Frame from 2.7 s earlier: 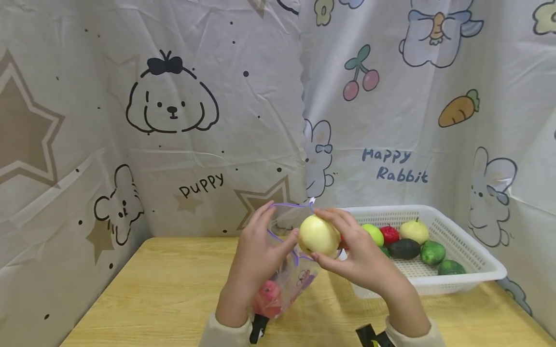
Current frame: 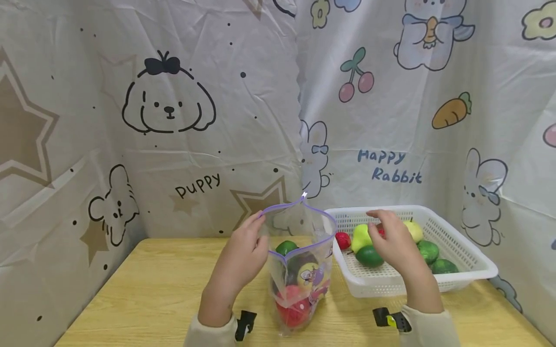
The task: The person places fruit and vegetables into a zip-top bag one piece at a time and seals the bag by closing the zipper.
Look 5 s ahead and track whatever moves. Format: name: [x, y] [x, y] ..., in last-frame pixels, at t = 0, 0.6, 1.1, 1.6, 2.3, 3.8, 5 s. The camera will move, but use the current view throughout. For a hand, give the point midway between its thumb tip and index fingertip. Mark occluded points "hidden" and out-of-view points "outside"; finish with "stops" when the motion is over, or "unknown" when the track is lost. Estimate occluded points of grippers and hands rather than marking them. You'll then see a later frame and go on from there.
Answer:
smooth dark green avocado: [369, 256] [364, 257] [361, 264] [360, 265] [355, 246] [325, 217] [315, 229]
right hand: [357, 218] [355, 254] [350, 260] [349, 261] [344, 243] [318, 217] [308, 227]

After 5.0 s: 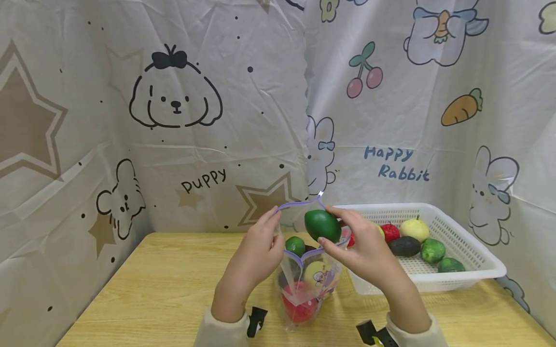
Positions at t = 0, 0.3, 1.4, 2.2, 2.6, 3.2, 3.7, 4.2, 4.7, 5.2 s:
smooth dark green avocado: [322, 226] [305, 270] stops
bumpy green avocado: [451, 266] [451, 266] [451, 266] hidden hidden [376, 266] [374, 265] [378, 246] [378, 217] [346, 214]
right hand: [315, 223] [316, 223] [375, 212] [417, 259] unknown

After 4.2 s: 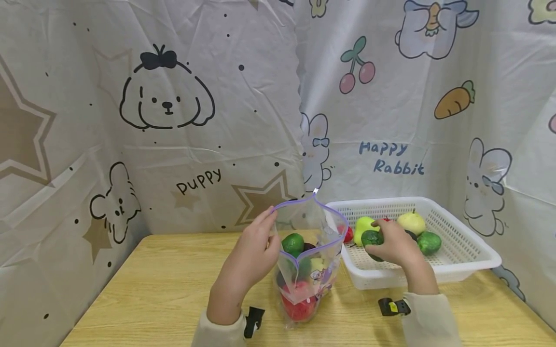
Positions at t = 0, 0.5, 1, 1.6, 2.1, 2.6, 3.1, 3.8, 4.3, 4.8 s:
bumpy green avocado: [374, 242] [373, 212] [339, 211] [329, 219] [328, 220] [327, 221] [313, 275] stops
right hand: [360, 234] [359, 205] [330, 206] [319, 214] [317, 215] [317, 217] [316, 221] [324, 219] [348, 210] [360, 243]

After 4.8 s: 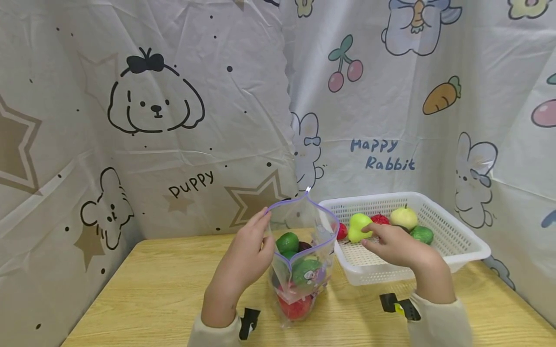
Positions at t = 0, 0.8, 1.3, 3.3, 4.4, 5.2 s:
small red apple: [340, 231] [340, 231] [340, 231] hidden [313, 204] [307, 243]
right hand: [352, 240] [354, 254] [341, 272] unknown

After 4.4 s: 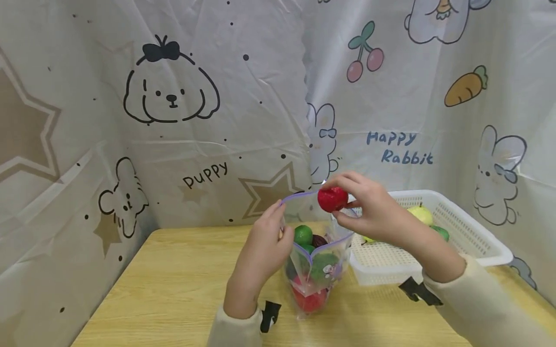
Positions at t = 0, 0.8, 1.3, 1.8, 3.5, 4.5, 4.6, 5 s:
small red apple: [332, 199] [323, 238] stops
bright green pear: [368, 238] [368, 238] [368, 238] [368, 238] [358, 226] [354, 166] [352, 164] [328, 195]
right hand: [320, 202] [312, 213] [325, 197] [357, 192] [344, 218] [340, 168] [337, 167] [313, 195]

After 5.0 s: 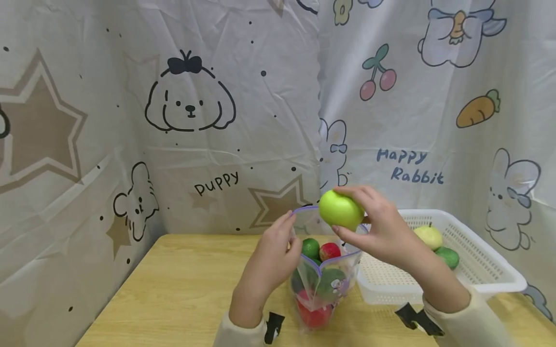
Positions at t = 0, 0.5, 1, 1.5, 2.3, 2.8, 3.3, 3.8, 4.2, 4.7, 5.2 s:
bright green pear: [341, 209] [335, 222] [320, 243] stops
small wrinkled green cabbage: [447, 257] [447, 257] [447, 257] [447, 257] [443, 259] [435, 268] [435, 271] [425, 250] [397, 222] [350, 222] [346, 231]
right hand: [326, 208] [323, 221] [336, 220] [379, 212] [431, 254] [418, 262] [416, 263] [407, 244] [387, 221] [340, 222] [330, 230]

